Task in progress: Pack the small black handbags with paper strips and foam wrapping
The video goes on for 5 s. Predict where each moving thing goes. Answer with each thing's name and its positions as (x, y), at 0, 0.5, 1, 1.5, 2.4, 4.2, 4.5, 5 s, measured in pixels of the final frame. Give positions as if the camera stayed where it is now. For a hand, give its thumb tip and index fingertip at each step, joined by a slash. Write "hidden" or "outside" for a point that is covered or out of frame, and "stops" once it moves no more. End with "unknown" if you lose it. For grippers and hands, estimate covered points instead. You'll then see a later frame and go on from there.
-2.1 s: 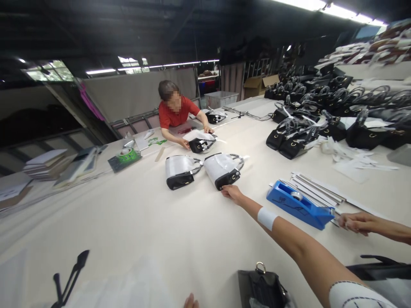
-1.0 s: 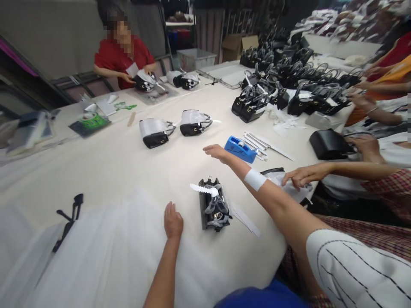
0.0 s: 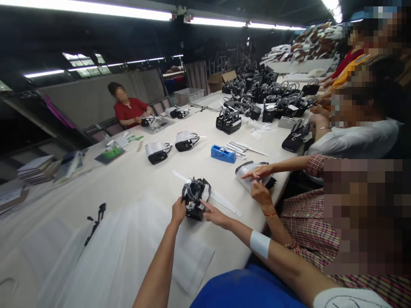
black handbag with white handle tie: (196, 198) (200, 224) (201, 222) (201, 220) (202, 216) stops
white paper strip: (224, 202) (224, 202) (224, 199) (220, 197) (219, 197) (224, 205) (226, 208) (216, 213)
left hand: (169, 201)/(172, 198) (172, 218)/(176, 214) (181, 237)/(175, 227) (180, 238)/(176, 229) (178, 235)/(175, 227) unknown
right hand: (188, 216)/(185, 201) (214, 224)/(210, 223) (218, 211)/(218, 208) (214, 209)/(216, 207) (218, 206)/(217, 206) (222, 193)/(216, 198) (224, 198)/(219, 195) (215, 206)/(211, 200)

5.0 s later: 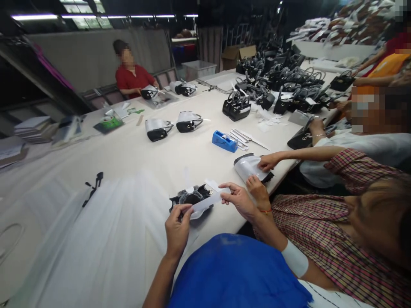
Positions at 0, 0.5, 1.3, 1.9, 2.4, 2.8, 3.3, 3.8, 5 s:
black handbag with white handle tie: (191, 202) (191, 202) (193, 204) (204, 208) (202, 202) (204, 199) (206, 198) (204, 198) (199, 196)
white paper strip: (207, 202) (198, 205) (216, 185) (225, 190) (220, 191) (226, 205) (225, 208) (213, 198) (212, 204)
left hand: (176, 210)/(176, 207) (169, 217)/(169, 213) (166, 194)/(170, 188) (179, 202)/(179, 206) (191, 201)/(191, 208) (195, 198)/(195, 201) (189, 209)/(188, 206) (171, 200)/(176, 191) (184, 213)/(183, 208)
right hand: (207, 195)/(204, 189) (195, 219)/(183, 202) (204, 190)/(203, 196) (217, 181)/(210, 178) (209, 183)/(207, 171) (210, 205)/(209, 207) (219, 191)/(215, 193) (197, 201)/(198, 207) (199, 209)/(199, 212)

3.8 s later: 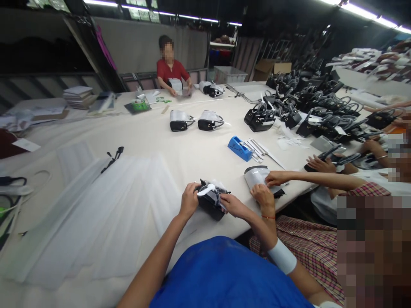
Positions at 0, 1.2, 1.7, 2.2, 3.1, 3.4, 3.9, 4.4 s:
white paper strip: (222, 202) (220, 207) (218, 210) (220, 217) (218, 222) (216, 219) (217, 215) (218, 213)
left hand: (182, 192)/(188, 185) (192, 207)/(191, 203) (191, 206)/(194, 199) (194, 203)/(197, 205) (194, 205)/(198, 212) (193, 206)/(198, 211) (195, 203)/(196, 210) unknown
right hand: (205, 200)/(205, 206) (206, 208)/(204, 211) (203, 207)/(201, 210) (202, 217)/(200, 213) (208, 218)/(203, 213) (207, 217)/(206, 212) (204, 217)/(205, 209) (207, 212)/(204, 213)

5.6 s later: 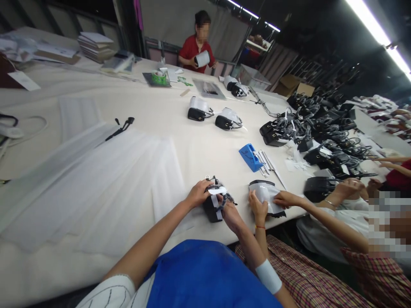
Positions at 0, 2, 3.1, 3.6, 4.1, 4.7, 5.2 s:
black handbag with white handle tie: (216, 201) (206, 215) (222, 208) (215, 205) (217, 208) (215, 212) (218, 212)
left hand: (196, 192)/(200, 186) (186, 195)/(183, 191) (193, 191)/(195, 192) (190, 196)/(190, 195) (189, 192)/(190, 189) (192, 197)/(194, 191) (199, 195)/(196, 194)
right hand: (199, 207)/(194, 202) (188, 184)/(190, 184) (192, 187)/(194, 188) (202, 173)/(199, 175) (209, 222)/(209, 216) (209, 220)/(208, 222) (219, 211)/(216, 211)

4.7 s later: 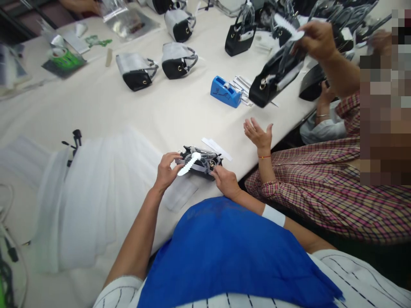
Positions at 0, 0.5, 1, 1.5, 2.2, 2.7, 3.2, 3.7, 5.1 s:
black handbag with white handle tie: (200, 163) (202, 162) (206, 168) (201, 169) (205, 172) (204, 171) (202, 168) (203, 173) (203, 167)
white paper strip: (198, 164) (199, 163) (204, 168) hidden hidden (207, 175) (206, 170) hidden hidden
left hand: (169, 163)/(168, 157) (175, 158)/(174, 158) (174, 162)/(176, 162) (174, 184)/(173, 176) (176, 184)/(177, 178) (172, 182)/(174, 181) (173, 182)/(177, 175) (176, 191)/(182, 185) (183, 180)/(180, 178)
right hand: (197, 173)/(198, 174) (202, 161)/(200, 161) (205, 162)/(204, 164) (206, 170)/(206, 168) (207, 168)/(209, 170) (206, 169)/(207, 170) (203, 172)/(197, 168) (207, 178)/(201, 178) (203, 174)/(199, 172)

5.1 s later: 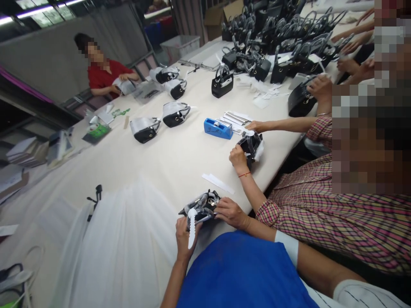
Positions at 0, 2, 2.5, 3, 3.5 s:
white paper strip: (218, 182) (218, 182) (218, 182) (209, 183) (206, 199)
left hand: (185, 226)/(182, 224) (164, 232)/(166, 226) (168, 237)/(167, 229) (163, 242)/(164, 235) (169, 238)/(165, 226)
right hand: (202, 219)/(198, 216) (210, 153)/(210, 156) (200, 180)/(203, 177) (201, 172)/(204, 178) (191, 193)/(190, 200)

